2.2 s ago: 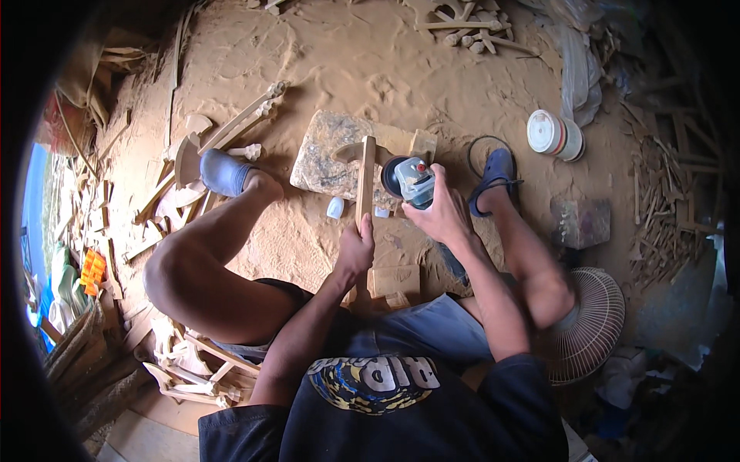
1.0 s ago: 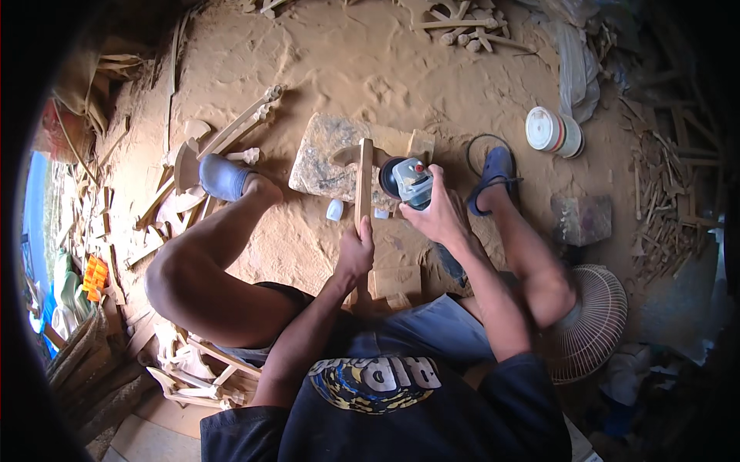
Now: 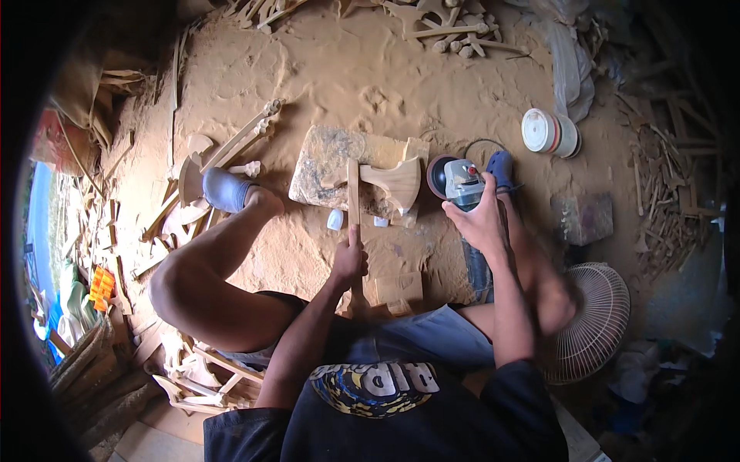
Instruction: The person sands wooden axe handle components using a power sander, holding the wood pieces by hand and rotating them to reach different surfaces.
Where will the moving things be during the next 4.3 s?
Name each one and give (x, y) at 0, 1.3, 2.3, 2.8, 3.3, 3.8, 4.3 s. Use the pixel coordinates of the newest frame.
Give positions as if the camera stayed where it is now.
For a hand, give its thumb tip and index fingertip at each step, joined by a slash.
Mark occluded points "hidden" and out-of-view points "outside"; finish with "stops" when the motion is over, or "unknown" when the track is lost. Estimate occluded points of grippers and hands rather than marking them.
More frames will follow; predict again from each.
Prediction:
angle grinder sander: (468, 208) (569, 242) (558, 233) (552, 234) (549, 234) (441, 218) (411, 219)
large wooden axe: (354, 208) (381, 183) (249, 217) (269, 227) (223, 209) (281, 183) (284, 180)
left hand: (355, 225)/(361, 247) (397, 238)/(391, 243) (280, 229)/(278, 256) (319, 267)/(314, 279) (255, 192)/(255, 209) (300, 157)/(305, 170) (306, 157)/(303, 170)
right hand: (447, 206)/(484, 173) (609, 226)/(586, 209) (603, 214)/(580, 196) (599, 214)/(576, 197) (580, 212)/(564, 197) (425, 212)/(460, 193) (390, 217)/(424, 192)

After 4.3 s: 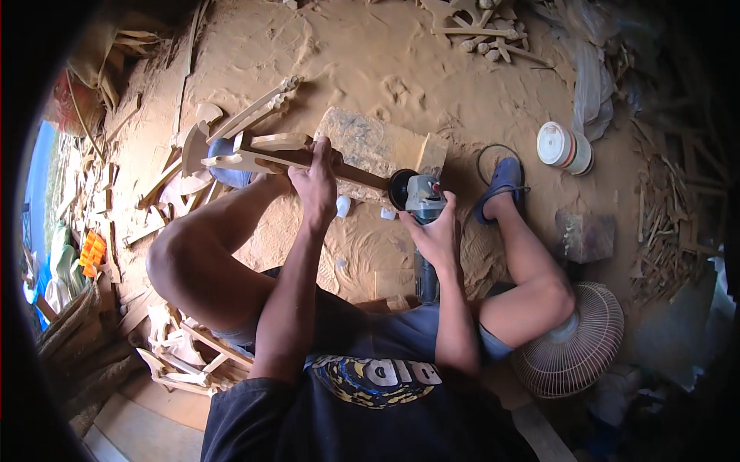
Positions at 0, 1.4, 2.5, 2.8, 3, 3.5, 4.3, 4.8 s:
angle grinder sander: (424, 217) (421, 221) (423, 214) (431, 214) (466, 214) (560, 246) (548, 260) (543, 262)
large wooden axe: (298, 161) (308, 155) (314, 165) (317, 162) (302, 172) (333, 195) (344, 251) (317, 261)
left hand: (325, 139)/(320, 152) (334, 136)/(332, 151) (346, 147)/(336, 163) (344, 146)/(332, 164) (317, 150)/(305, 165) (321, 155)/(336, 182) (356, 248)/(340, 255) (335, 265)/(328, 275)
right hand: (404, 212)/(440, 191) (404, 221)/(443, 198) (409, 218)/(452, 192) (415, 221)/(457, 194) (447, 215)/(497, 192) (588, 230)/(578, 215) (580, 249)/(560, 222) (578, 245)/(557, 222)

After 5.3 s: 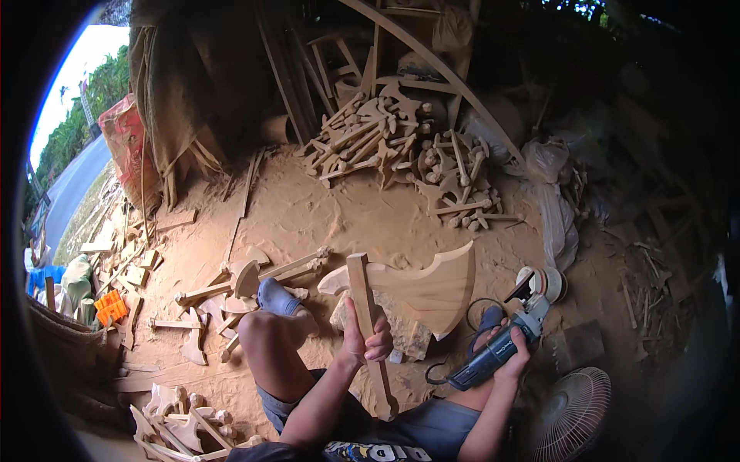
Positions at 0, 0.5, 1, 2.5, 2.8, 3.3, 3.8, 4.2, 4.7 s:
angle grinder sander: (502, 345) (504, 346) (505, 346) (499, 339) (502, 340) (479, 332) (502, 313) (547, 338) (545, 308)
large wooden axe: (365, 312) (352, 323) (369, 315) (145, 438) (191, 447) stops
wooden axe with knobbed handle: (246, 291) (246, 291) (246, 291) (246, 291) (246, 291) (246, 291) (246, 291) (246, 291) (280, 314)
left hand: (338, 297)/(372, 329) (349, 307)/(352, 327) (366, 323)/(361, 328) (147, 420)/(144, 421) (192, 425)/(188, 429) outside/(368, 455) (390, 453)/(392, 435) (262, 338)/(257, 342) (272, 347)/(271, 340)
right hand: (516, 329)/(506, 320) (520, 329)/(508, 321) (523, 328)/(511, 321) (523, 314)/(508, 305) (525, 315)/(511, 306) (500, 302)/(488, 293) (520, 286)/(505, 284) (574, 314)/(561, 306) (580, 286)/(566, 271)

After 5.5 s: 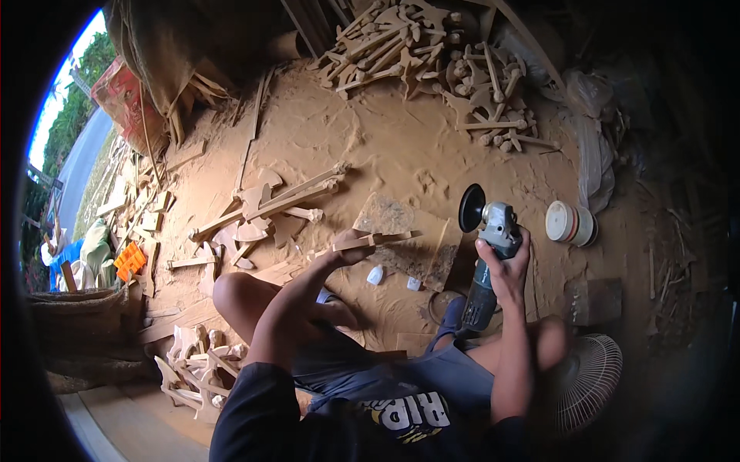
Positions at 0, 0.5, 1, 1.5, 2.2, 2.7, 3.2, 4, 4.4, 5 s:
angle grinder sander: (491, 254) (426, 263) (418, 244) (415, 248) (415, 247) (413, 260) (464, 247) (438, 261) stops
wooden axe with knobbed handle: (364, 241) (366, 255) (361, 252) (362, 256) (365, 259) (362, 253) (367, 227) (342, 246) stops
left hand: (373, 249)/(368, 247) (380, 259)/(375, 257) (380, 255)/(373, 253) (381, 256)/(375, 256) (380, 261)/(378, 255) (378, 255)/(371, 254) (372, 236)/(372, 222) (366, 248)/(371, 243) stops
right hand: (481, 242)/(505, 227) (405, 266)/(428, 237) (399, 248)/(421, 216) (398, 254)/(416, 221) (398, 251)/(419, 218) (398, 265)/(419, 228) (444, 245)/(478, 218) (421, 262)/(444, 221) stops

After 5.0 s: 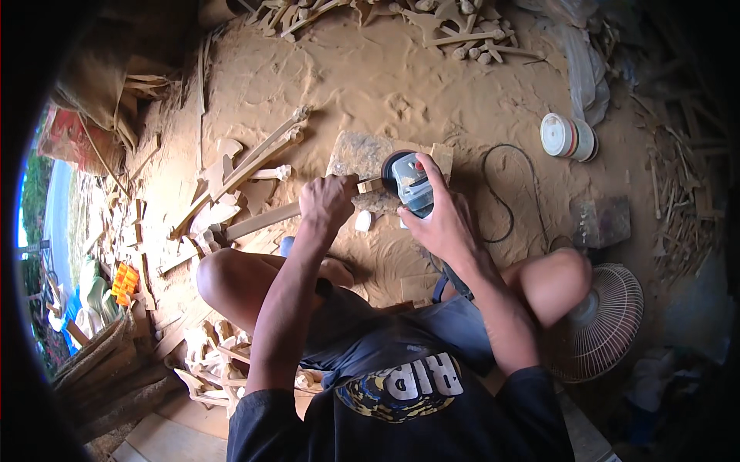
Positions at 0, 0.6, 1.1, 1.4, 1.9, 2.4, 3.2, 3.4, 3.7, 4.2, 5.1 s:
angle grinder sander: (423, 204) (423, 203) (422, 205) (424, 204) (422, 202) (434, 197) (462, 191) (432, 199) (409, 203) (398, 200) (406, 202)
wooden axe with knobbed handle: (314, 203) (315, 206) (314, 204) (315, 203) (313, 205) (314, 207) (377, 217) (380, 226) (375, 224) stops
left hand: (340, 195)/(344, 192) (341, 199)/(353, 192) (337, 194)/(341, 188) (339, 194)/(340, 191) (335, 199)/(345, 192) (342, 198)/(353, 193) (396, 212)/(388, 212) (394, 226)/(389, 222) (388, 222)/(387, 220) (388, 220)/(387, 220) (385, 228)/(381, 222)
right hand: (407, 211)/(424, 153) (410, 208)/(426, 152) (408, 212)/(427, 155) (408, 212)/(427, 153) (408, 208)/(424, 152) (419, 205)/(439, 149) (436, 193)/(476, 144) (408, 208)/(439, 150) (392, 217)/(408, 160) (387, 212)/(401, 155) (394, 213)/(407, 155)

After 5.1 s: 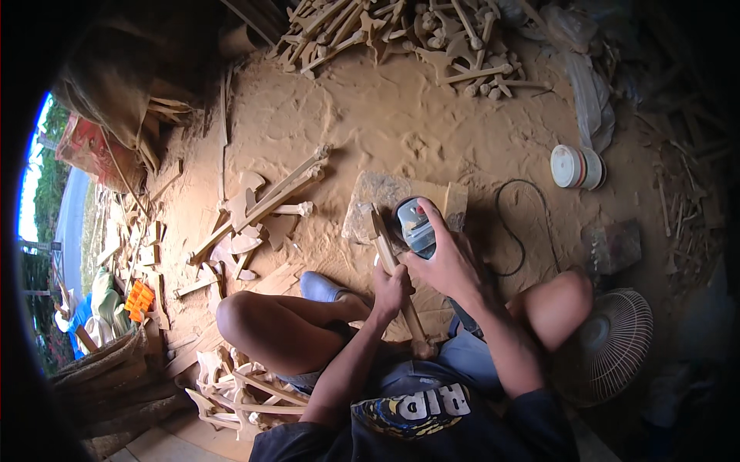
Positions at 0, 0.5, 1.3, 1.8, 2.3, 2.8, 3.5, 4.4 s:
angle grinder sander: (425, 243) (515, 214) (495, 234) (443, 250) (428, 254) (416, 240) (465, 255) (461, 238)
wooden axe with knobbed handle: (391, 263) (338, 168) (363, 195) (335, 185) (341, 183) (340, 180) (354, 178) (368, 169)
left hand: (404, 266)/(400, 260) (334, 196)/(341, 173) (373, 175)/(370, 180) (314, 161)/(332, 173) (323, 156)/(338, 172) (326, 157)/(342, 170) (338, 154)/(355, 167) (364, 178)/(367, 154)
right hand: (414, 252)/(426, 198) (499, 212)/(534, 168) (477, 238)/(504, 187) (427, 262)/(442, 207) (418, 268)/(424, 215) (406, 251)/(412, 197) (450, 266)/(464, 214) (452, 222)/(472, 186)

